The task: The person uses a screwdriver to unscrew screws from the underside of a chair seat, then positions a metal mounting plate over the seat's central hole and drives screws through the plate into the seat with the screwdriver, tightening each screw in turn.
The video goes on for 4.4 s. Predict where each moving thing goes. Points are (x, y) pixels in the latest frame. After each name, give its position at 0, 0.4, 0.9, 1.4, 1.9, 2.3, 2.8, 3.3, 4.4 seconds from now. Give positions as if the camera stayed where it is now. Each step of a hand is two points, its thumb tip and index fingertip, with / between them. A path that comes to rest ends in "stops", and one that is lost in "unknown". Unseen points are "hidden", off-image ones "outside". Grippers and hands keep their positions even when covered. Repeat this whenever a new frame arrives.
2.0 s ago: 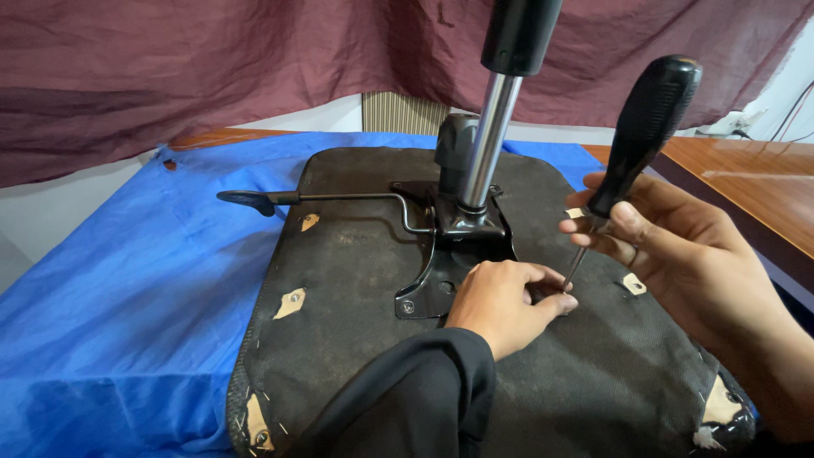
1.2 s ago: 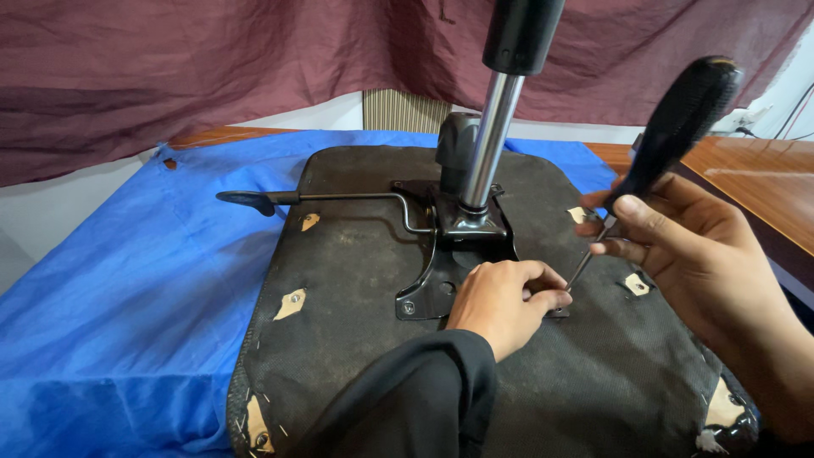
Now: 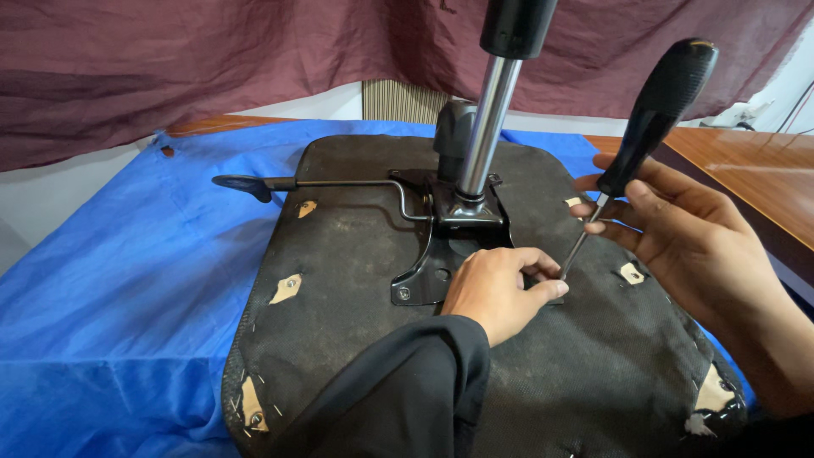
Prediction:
black-handled screwdriver: (627, 160) (653, 159) (633, 162) (632, 161) (622, 159) (627, 156) (642, 160) (630, 155) (633, 160)
left hand: (564, 291)/(556, 275) (571, 291)/(559, 273) (568, 294)/(562, 273) (560, 293)/(558, 277) (560, 290)/(560, 278) (566, 291)/(554, 275) (557, 293)/(560, 270) (566, 287)/(558, 272) (556, 297)/(554, 248)
right hand: (644, 185)/(608, 172) (632, 191)/(623, 153) (627, 195)/(620, 175) (640, 189)/(608, 171) (638, 191)/(608, 159) (633, 195)/(605, 174) (648, 187)/(607, 166) stops

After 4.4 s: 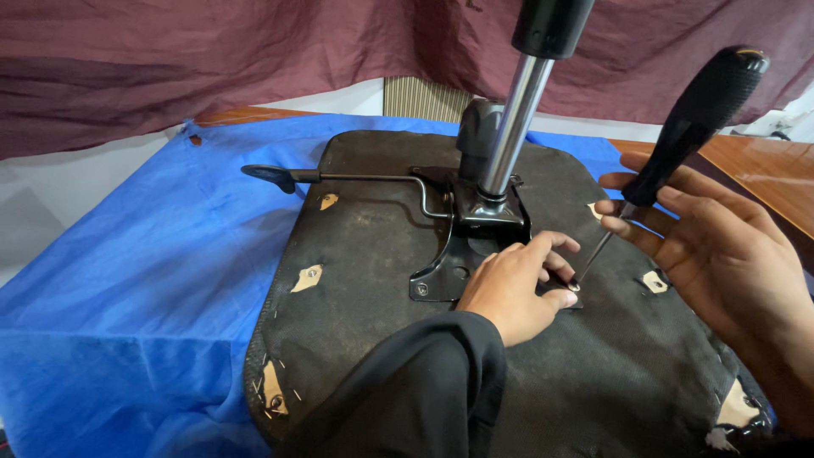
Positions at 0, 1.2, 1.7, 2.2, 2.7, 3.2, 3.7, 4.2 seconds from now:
black-handled screwdriver: (659, 165) (665, 168) (661, 168) (661, 167) (650, 164) (645, 163) (641, 167) (650, 164)
left hand: (573, 302)/(572, 252) (560, 294)/(579, 242) stops
right hand: (674, 192)/(634, 172) (647, 194)/(635, 172) (645, 197)/(630, 171) (647, 195)/(639, 175) (653, 196)/(629, 172) (653, 201)/(626, 177) (650, 202)/(622, 180) (663, 195)/(627, 177)

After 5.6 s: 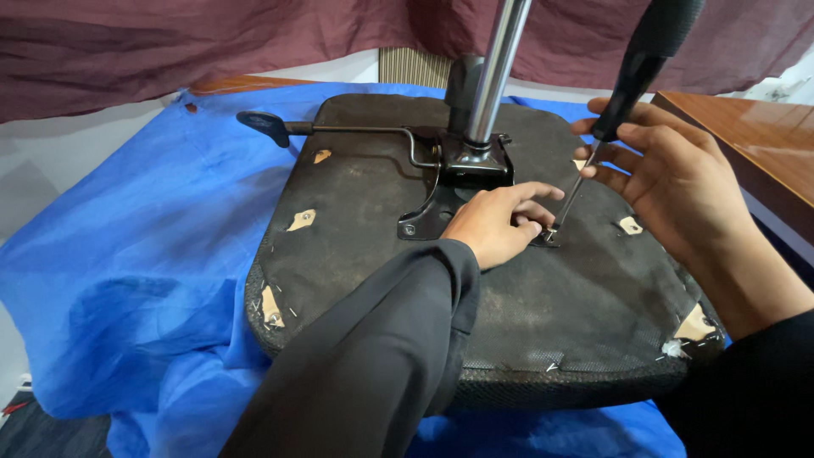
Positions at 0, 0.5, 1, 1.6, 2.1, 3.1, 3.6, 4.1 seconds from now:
black-handled screwdriver: (617, 108) (633, 114) (622, 111) (611, 115) (612, 109) (607, 110) (616, 110) (628, 117)
right hand: (628, 128)/(596, 107) (613, 135)/(605, 119) (624, 131)/(608, 100) (603, 140)/(592, 112) (612, 136)/(596, 113) (608, 133)/(593, 114) (624, 125)/(590, 110) (632, 129)/(597, 108)

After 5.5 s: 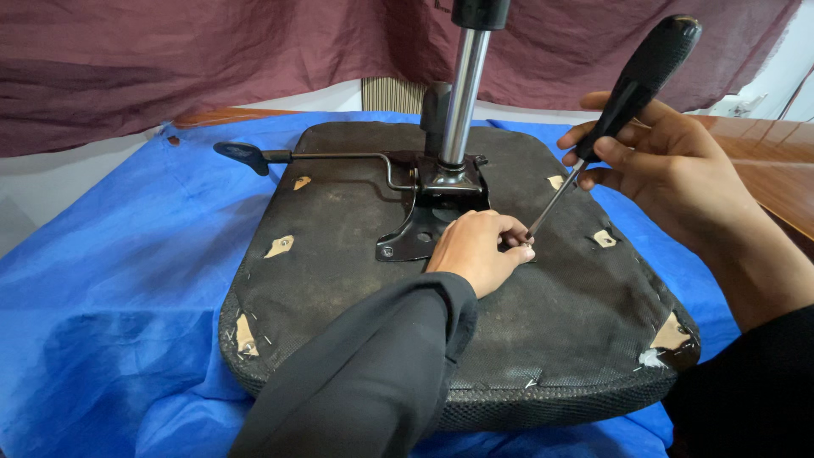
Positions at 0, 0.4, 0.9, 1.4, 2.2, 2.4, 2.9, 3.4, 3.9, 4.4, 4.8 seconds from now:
black-handled screwdriver: (605, 127) (604, 131) (603, 133) (610, 130) (586, 134) (591, 136) (598, 140) (594, 139) (599, 138) (586, 140) (568, 139)
right hand: (605, 145)/(590, 104) (604, 149)/(591, 109) (604, 146)/(584, 110) (585, 154)/(572, 144) (602, 146)/(570, 125) (590, 150)/(566, 132) (586, 155)/(570, 135) (584, 153)/(566, 137) (582, 152)/(572, 134) (578, 151)/(566, 134) (579, 152)/(557, 128)

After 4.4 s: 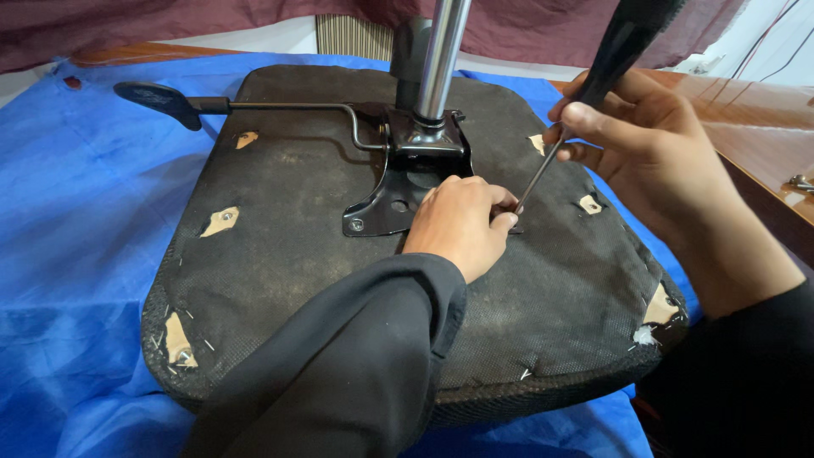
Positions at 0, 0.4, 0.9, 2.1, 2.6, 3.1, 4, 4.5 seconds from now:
black-handled screwdriver: (588, 97) (568, 94) (563, 95) (570, 96) (589, 97) (582, 97) stops
right hand: (578, 109)/(564, 89) (581, 110)/(555, 81) (575, 113)/(553, 86) (585, 113)/(558, 82) (596, 113)/(555, 79) (591, 106)/(559, 77) (570, 117)/(556, 85) (567, 116)/(554, 88)

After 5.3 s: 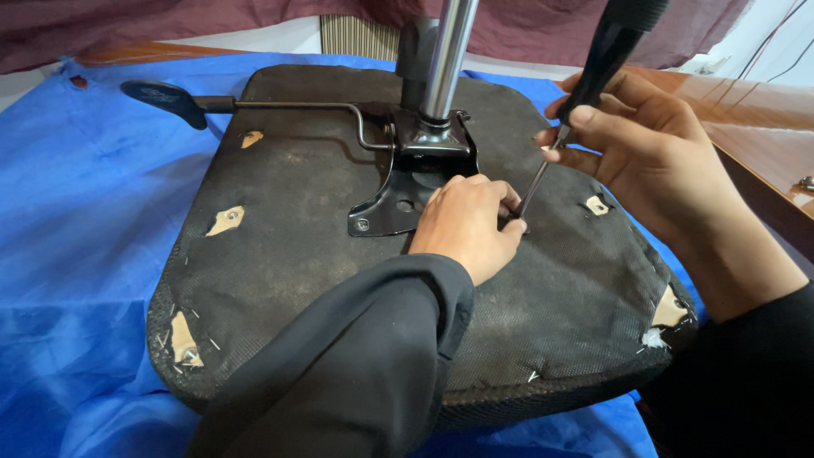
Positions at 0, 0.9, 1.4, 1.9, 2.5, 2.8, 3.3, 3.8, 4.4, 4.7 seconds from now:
black-handled screwdriver: (581, 98) (566, 94) (566, 98) (565, 97) (581, 98) (575, 99) (575, 96) (554, 99) (561, 103) (566, 100)
right hand: (585, 114)/(562, 90) (584, 122)/(562, 88) (581, 113)/(558, 83) (578, 117)/(555, 90) (579, 115)/(554, 92) (584, 115)/(557, 85) (581, 117)/(555, 89) (575, 121)/(543, 94) (561, 128)/(538, 98) (576, 122)/(543, 93)

